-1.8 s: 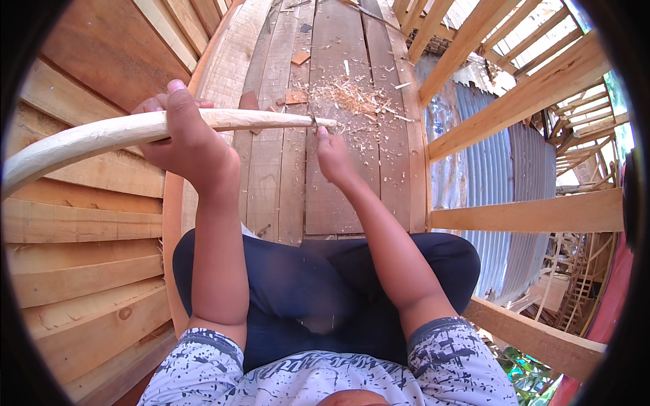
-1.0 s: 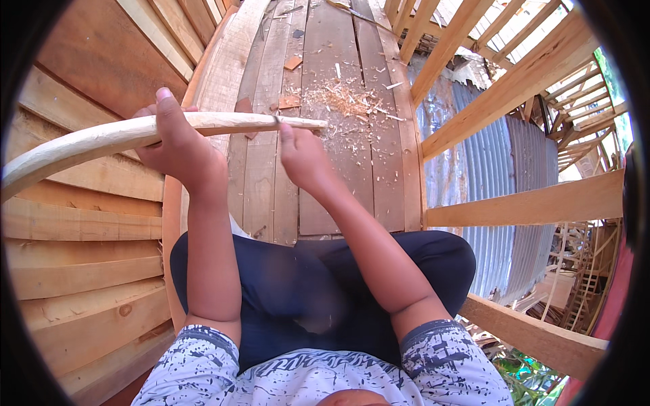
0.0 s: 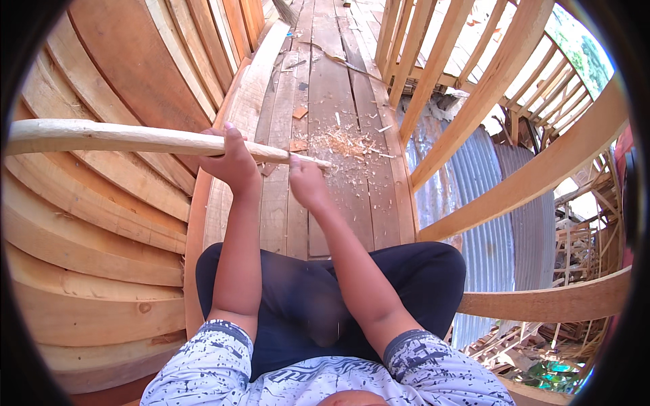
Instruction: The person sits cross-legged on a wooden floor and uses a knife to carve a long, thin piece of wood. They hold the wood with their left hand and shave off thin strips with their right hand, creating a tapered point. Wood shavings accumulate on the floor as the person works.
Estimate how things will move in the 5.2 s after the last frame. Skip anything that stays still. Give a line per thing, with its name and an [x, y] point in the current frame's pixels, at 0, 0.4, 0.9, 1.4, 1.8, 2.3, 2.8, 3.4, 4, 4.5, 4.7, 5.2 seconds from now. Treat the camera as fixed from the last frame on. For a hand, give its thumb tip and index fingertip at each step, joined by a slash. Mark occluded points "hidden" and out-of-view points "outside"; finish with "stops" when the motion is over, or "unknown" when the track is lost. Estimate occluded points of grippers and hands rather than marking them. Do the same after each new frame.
long pale wooden stick: [178, 142] [181, 137] [180, 143] [188, 136] [184, 139] [197, 129] [185, 141] [183, 141] [182, 139] [186, 138] [179, 135] [176, 132]
carving knife: [289, 154] [302, 155] [275, 146] [304, 151] [296, 152] [338, 159] [314, 157] [305, 160] [293, 157] [312, 159] [314, 161] [303, 157]
left hand: [228, 123]/[222, 136] [236, 123]/[228, 132] [225, 124]/[217, 134] [231, 117]/[221, 130] [227, 118]/[225, 134] [251, 111]/[237, 122] [244, 134]/[224, 134] [245, 135]/[225, 137] [245, 129]/[226, 136] [249, 126]/[229, 135] [244, 126]/[226, 133] [237, 116]/[233, 134]
right hand: [294, 155]/[292, 176] [307, 159]/[305, 178] [287, 154]/[287, 172] [310, 152]/[305, 170] [305, 157]/[302, 176] [341, 164]/[336, 179] [319, 165]/[319, 186] [310, 165]/[314, 189] [300, 163]/[298, 183] [314, 161]/[312, 183] [317, 165]/[315, 186] [307, 158]/[306, 179]

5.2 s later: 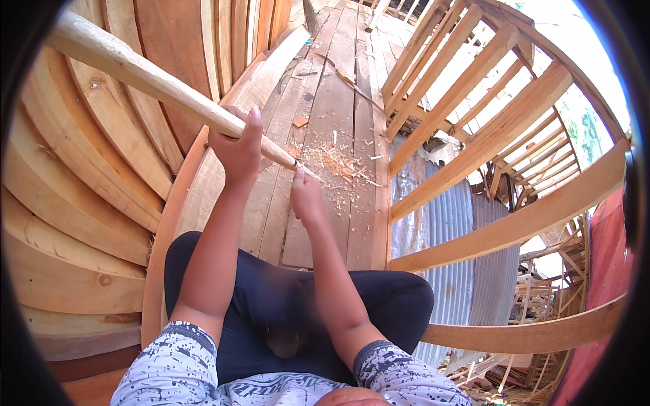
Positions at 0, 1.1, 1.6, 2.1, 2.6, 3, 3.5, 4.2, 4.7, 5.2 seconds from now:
long pale wooden stick: [191, 101] [190, 102] [191, 107] [194, 117] [190, 116] [192, 112] [189, 114] [192, 107] [186, 108] [188, 111]
carving knife: [297, 163] [308, 171] [303, 171] [295, 166] [283, 160] [291, 161] [284, 159] [318, 178] [306, 172] [285, 161]
left hand: [256, 105]/[247, 121] [265, 123]/[243, 119] [262, 129]/[242, 122] [252, 128]/[234, 121] [244, 124]/[227, 118] [247, 122]/[230, 116] [249, 123]/[231, 120] [264, 127]/[245, 119] [255, 134]/[237, 121] [251, 130]/[232, 119]
right hand: [300, 166]/[293, 186] [311, 177]/[303, 193] [307, 178]/[301, 199] [300, 177]/[293, 197] [290, 172]/[281, 190] [296, 174]/[287, 191] [295, 171]/[290, 189] [319, 189]/[310, 204] [309, 184]/[299, 201] [293, 168]/[286, 188]

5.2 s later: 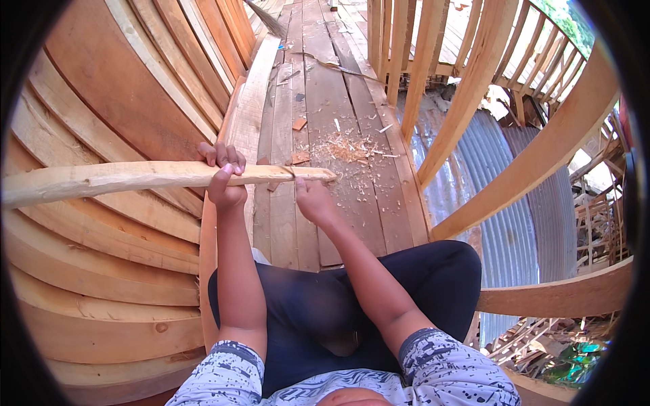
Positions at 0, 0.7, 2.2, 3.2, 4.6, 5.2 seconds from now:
long pale wooden stick: [171, 174] [177, 167] [176, 170] [182, 168] [179, 169] [179, 174]
carving knife: [290, 172] [314, 170] [299, 172] [294, 170] [320, 171] [298, 171]
left hand: [229, 165]/[211, 162] [237, 160]/[220, 157] [225, 154]/[212, 159] [228, 149]/[214, 156] [232, 150]/[218, 157] [224, 153]/[211, 159]
right hand: [299, 176]/[302, 196] [320, 178]/[321, 193] [305, 176]/[307, 192] [303, 172]/[304, 192] [323, 174]/[321, 193] [303, 175]/[305, 196]

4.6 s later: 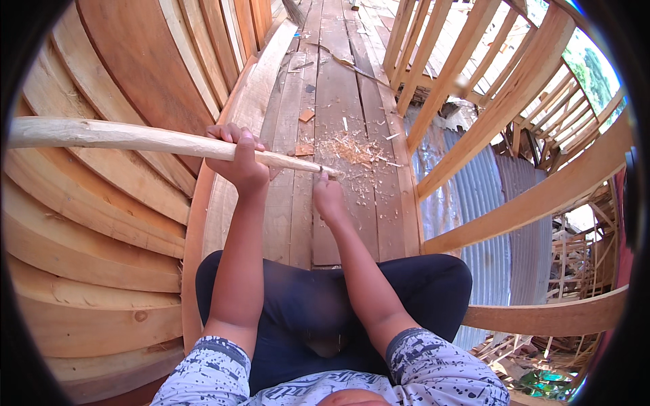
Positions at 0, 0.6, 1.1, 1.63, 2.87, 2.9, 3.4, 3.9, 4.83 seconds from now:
carving knife: [321, 168] [299, 166] [313, 167] [319, 169] [320, 167] [319, 162] [309, 167] [292, 163] [285, 164]
left hand: [247, 132]/[229, 137] [237, 135]/[221, 139] [249, 138]/[230, 135] [251, 138]/[232, 136] [253, 139]/[232, 136] [252, 139]/[232, 136] [244, 142]/[226, 139] [233, 141]/[217, 139] [240, 142]/[223, 139]
right hand: [323, 172]/[318, 191] [305, 171]/[302, 192] [317, 171]/[313, 189] [318, 175]/[313, 194] [321, 175]/[319, 196] [322, 176]/[321, 197] [314, 178]/[310, 197] [299, 174]/[295, 198] [301, 175]/[298, 196]

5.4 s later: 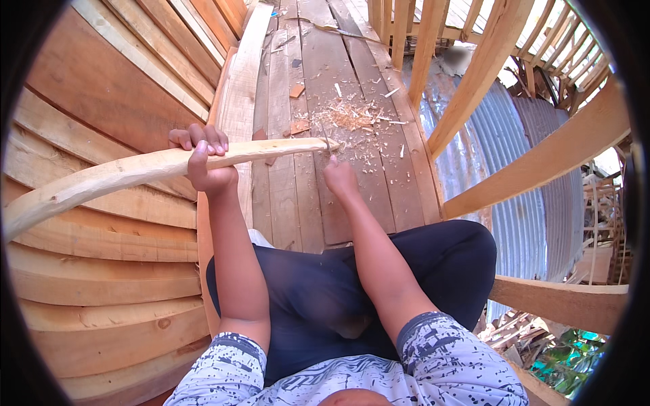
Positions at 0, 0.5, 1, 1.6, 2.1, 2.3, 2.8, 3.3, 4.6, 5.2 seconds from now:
long pale wooden stick: [160, 165] [155, 167] [152, 167] [143, 159] [144, 164] [149, 163] stops
carving knife: [328, 145] [310, 146] [302, 145] [297, 141] [290, 145] [301, 144] [310, 138] [304, 144] [311, 144] [282, 142]
right hand: [327, 157]/[325, 167] [316, 153]/[319, 177] [309, 155]/[312, 176] [303, 151]/[309, 171] [297, 151]/[308, 175] [301, 150]/[307, 167] [317, 148]/[320, 171] [311, 150]/[313, 173] [313, 154]/[318, 173] [290, 152]/[295, 170]

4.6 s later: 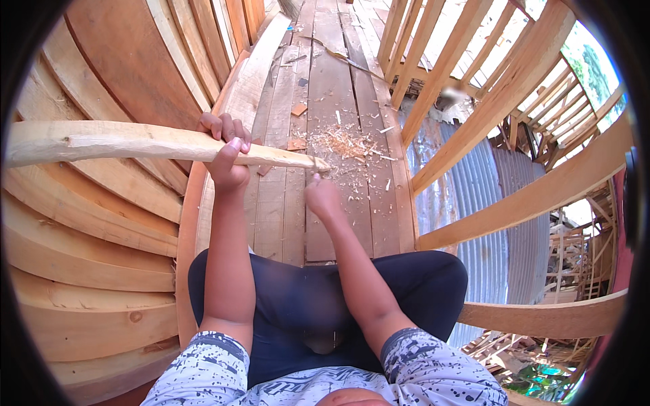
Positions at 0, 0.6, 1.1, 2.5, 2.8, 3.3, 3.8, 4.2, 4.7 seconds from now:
long pale wooden stick: [171, 143] [172, 142] [174, 142] [184, 141] [182, 147] [187, 141] [187, 141] [186, 142] [182, 143]
carving knife: [314, 162] [289, 155] [306, 160] [305, 159] [268, 147] [307, 159] [309, 159] [308, 160] [302, 159]
left hand: [237, 140]/[218, 134] [239, 141]/[219, 137] [242, 140]/[222, 136] [232, 137]/[214, 132] [224, 140]/[206, 136] [229, 136]/[212, 133] stops
right hand: [315, 172]/[314, 191] [296, 165]/[295, 184] [306, 167]/[304, 183] [310, 167]/[305, 185] [287, 168]/[280, 181] [308, 166]/[299, 179] [312, 169]/[302, 185] [309, 168]/[300, 186] [306, 169]/[300, 187]

